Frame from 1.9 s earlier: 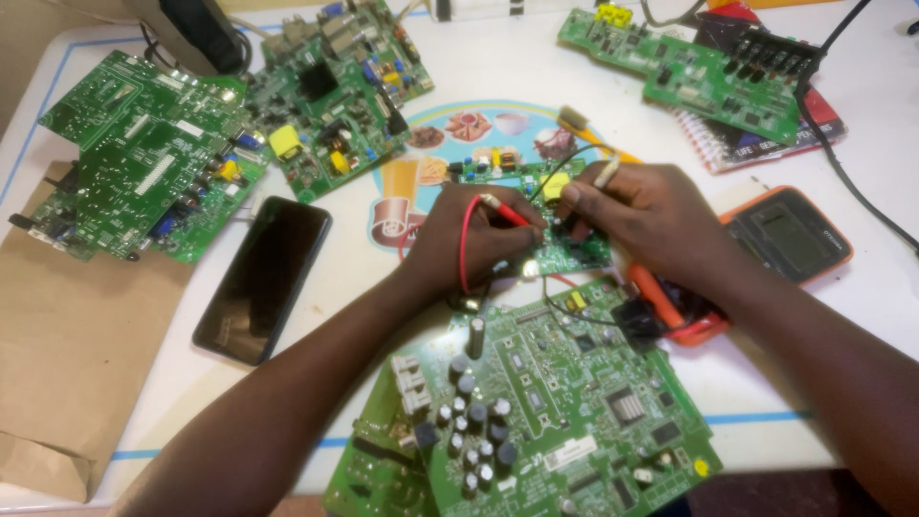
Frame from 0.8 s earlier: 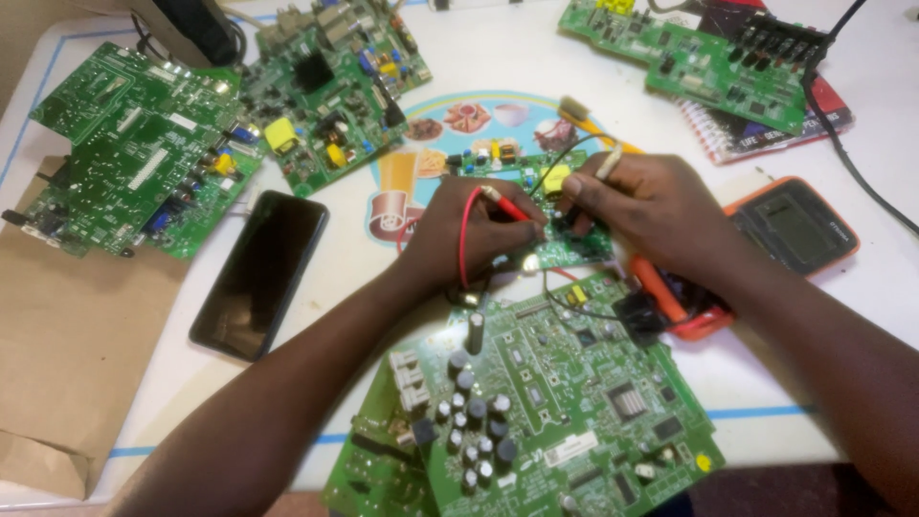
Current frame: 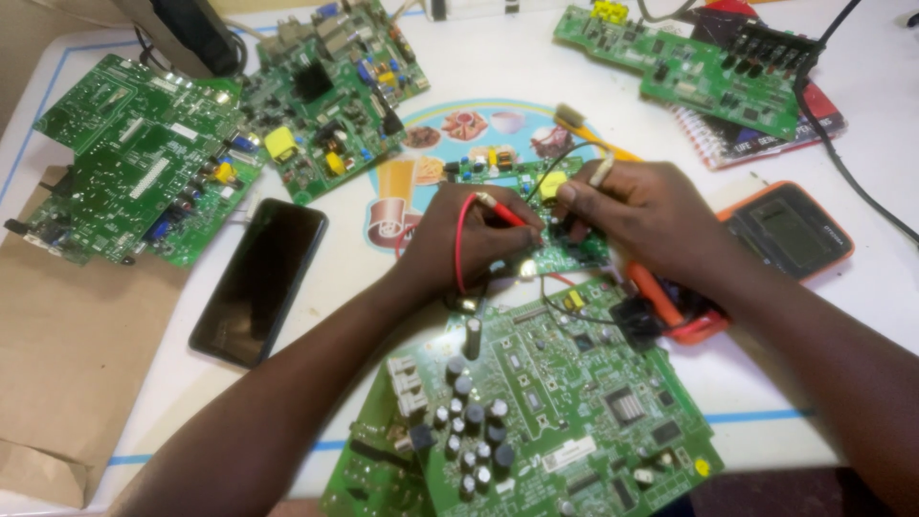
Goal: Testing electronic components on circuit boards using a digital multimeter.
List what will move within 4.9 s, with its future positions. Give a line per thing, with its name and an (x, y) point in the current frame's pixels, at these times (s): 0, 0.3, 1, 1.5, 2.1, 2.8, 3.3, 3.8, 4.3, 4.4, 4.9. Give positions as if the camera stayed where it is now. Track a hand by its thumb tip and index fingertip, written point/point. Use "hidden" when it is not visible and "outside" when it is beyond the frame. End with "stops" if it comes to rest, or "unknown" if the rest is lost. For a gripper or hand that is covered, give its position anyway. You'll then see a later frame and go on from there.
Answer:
red multimeter probe: (507, 214) (506, 213) (508, 214) (507, 209) (455, 166) (424, 151) (447, 172) (444, 182) (456, 186) (460, 188) (464, 187)
black multimeter probe: (584, 195) (585, 195) (586, 194) (581, 189) (597, 174) (589, 145) (556, 134) (544, 168) (540, 194) (540, 194) (547, 189)
left hand: (538, 240)/(543, 229) (538, 238)/(544, 227) (540, 240)/(545, 230) (539, 233)/(543, 223) (481, 166)/(483, 151) (453, 151)/(451, 135) (476, 174)/(475, 158) (474, 190)/(483, 178) (478, 194)/(491, 181) (481, 195)/(492, 183) (489, 192)/(497, 181)
right hand: (567, 194)/(568, 217) (570, 194)/(570, 218) (573, 194)/(570, 219) (567, 187)/(559, 205) (579, 188)/(583, 163) (560, 145)/(546, 147) (528, 138)/(533, 155) (522, 177)/(525, 166) (519, 205)/(528, 183) stops

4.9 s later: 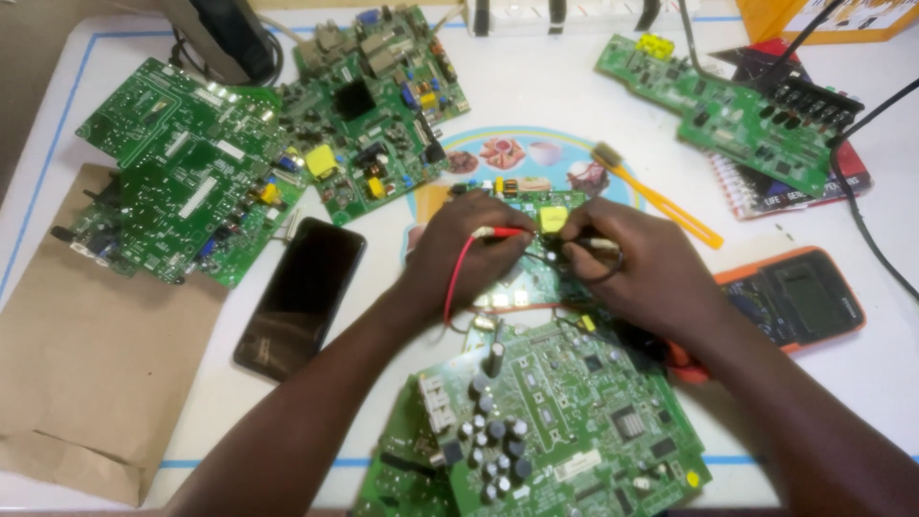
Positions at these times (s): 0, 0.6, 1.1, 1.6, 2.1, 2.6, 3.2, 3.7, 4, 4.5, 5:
red multimeter probe: (505, 233) (504, 232) (504, 230) (504, 231) (503, 233) (498, 230) (471, 225) (475, 222) (472, 226) (480, 229) (479, 228)
black multimeter probe: (586, 241) (585, 240) (587, 241) (584, 239) (581, 239) (581, 238) (582, 244) (584, 242) (585, 246) (578, 257) (572, 260)
left hand: (530, 241)/(538, 228) (530, 241)/(537, 230) (531, 241)/(536, 231) (531, 239)/(536, 231) (532, 241)/(535, 230) (526, 236)/(531, 224) (506, 241)/(502, 242) (501, 236)/(505, 244) (500, 243)/(499, 256) stops
right hand: (557, 251)/(570, 230) (561, 252)/(571, 230) (559, 251)/(572, 231) (560, 249)/(570, 231) (560, 249)/(569, 231) (559, 246)/(567, 226) (559, 266)/(563, 244) (563, 261)/(564, 246) (564, 263)/(563, 249) (561, 275)/(553, 255) (555, 273)/(549, 253)

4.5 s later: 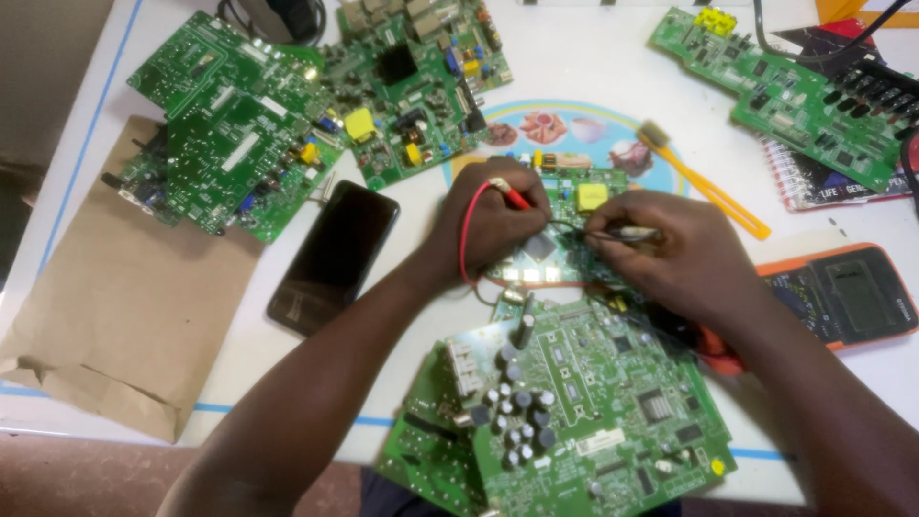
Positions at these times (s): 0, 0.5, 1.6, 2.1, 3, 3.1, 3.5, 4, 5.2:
black multimeter probe: (615, 234) (609, 237) (608, 239) (608, 237) (608, 231) (606, 233) (607, 238) (607, 235) (615, 211)
left hand: (540, 218)/(541, 227) (538, 215)/(539, 224) (543, 219)/(547, 225) (543, 221)/(544, 227) (537, 215)/(541, 225) (536, 215)/(542, 225) (539, 217)/(543, 224) (541, 217)/(542, 227) (547, 210)/(553, 200)
right hand: (596, 251)/(589, 231) (590, 249)/(585, 228) (588, 249)/(583, 229) (588, 247)/(584, 228) (596, 246)/(585, 221) (589, 246)/(582, 220) (584, 249)/(580, 225) (585, 246)/(582, 225) (596, 231)/(600, 207)

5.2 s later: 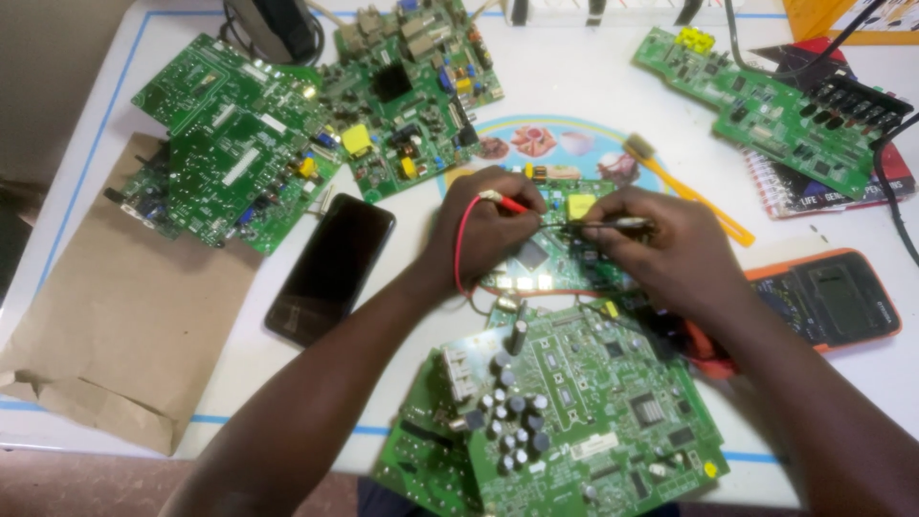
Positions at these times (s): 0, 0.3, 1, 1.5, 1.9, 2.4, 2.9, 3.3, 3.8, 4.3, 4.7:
red multimeter probe: (511, 205) (512, 207) (512, 209) (511, 208) (511, 208) (512, 208) (511, 208) (487, 179) (493, 189) (438, 143) (441, 141)
black multimeter probe: (605, 223) (605, 223) (604, 227) (603, 228) (602, 227) (604, 226) (605, 223) (652, 185) (629, 213) (657, 160) (653, 177)
small green circuit board with yellow transformer: (554, 233) (554, 233) (554, 233) (554, 233) (554, 233) (554, 233) (554, 233) (554, 233) (555, 232) (542, 207) (561, 172)
left hand: (538, 222)/(545, 213) (538, 224)/(544, 217) (539, 227)/(544, 219) (539, 229)/(546, 221) (538, 228)/(544, 221) (540, 228)/(547, 221) (538, 227)/(547, 220) (521, 189)/(532, 178) (501, 176)/(503, 155) (477, 133)/(486, 116) (496, 136)/(494, 100)
right hand: (587, 243)/(590, 219) (588, 245)/(591, 223) (584, 242)/(590, 222) (584, 245)/(588, 223) (584, 241)/(590, 223) (583, 237)/(590, 222) (586, 236)/(592, 220) (616, 206)/(617, 190) (607, 238)/(611, 201) (632, 200)/(624, 155) (615, 220)/(616, 188)

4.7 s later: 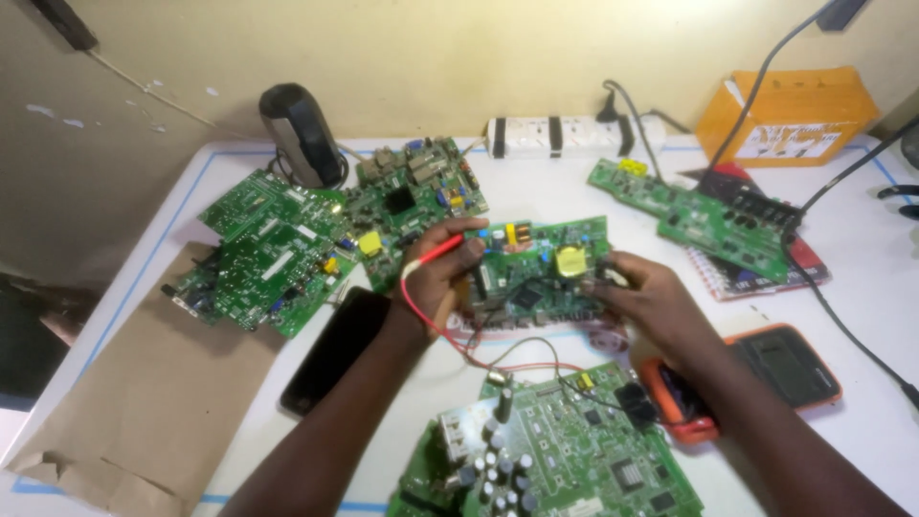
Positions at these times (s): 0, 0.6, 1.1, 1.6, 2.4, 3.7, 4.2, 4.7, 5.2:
red multimeter probe: (442, 248) (465, 263) (463, 272) (476, 279) (512, 301) stops
black multimeter probe: (610, 273) (588, 264) (624, 266) (628, 266) (603, 286) (599, 295) (599, 295) (603, 293) (610, 290)
small green circuit board with yellow transformer: (537, 270) (536, 285) (543, 280) (545, 285) (517, 276) stops
left hand: (485, 244)/(482, 218) (489, 272)/(488, 247) (495, 280)/(480, 242) (496, 265)/(501, 260) (542, 312)/(544, 300) (542, 315)/(538, 309) stops
right hand: (584, 308)/(584, 282) (600, 308)/(575, 265) (622, 296)/(609, 258) (609, 261)/(602, 255) (576, 285)/(574, 290) (568, 292)/(574, 294) (569, 293)/(573, 295) (579, 287)/(581, 292) (583, 282)/(587, 290)

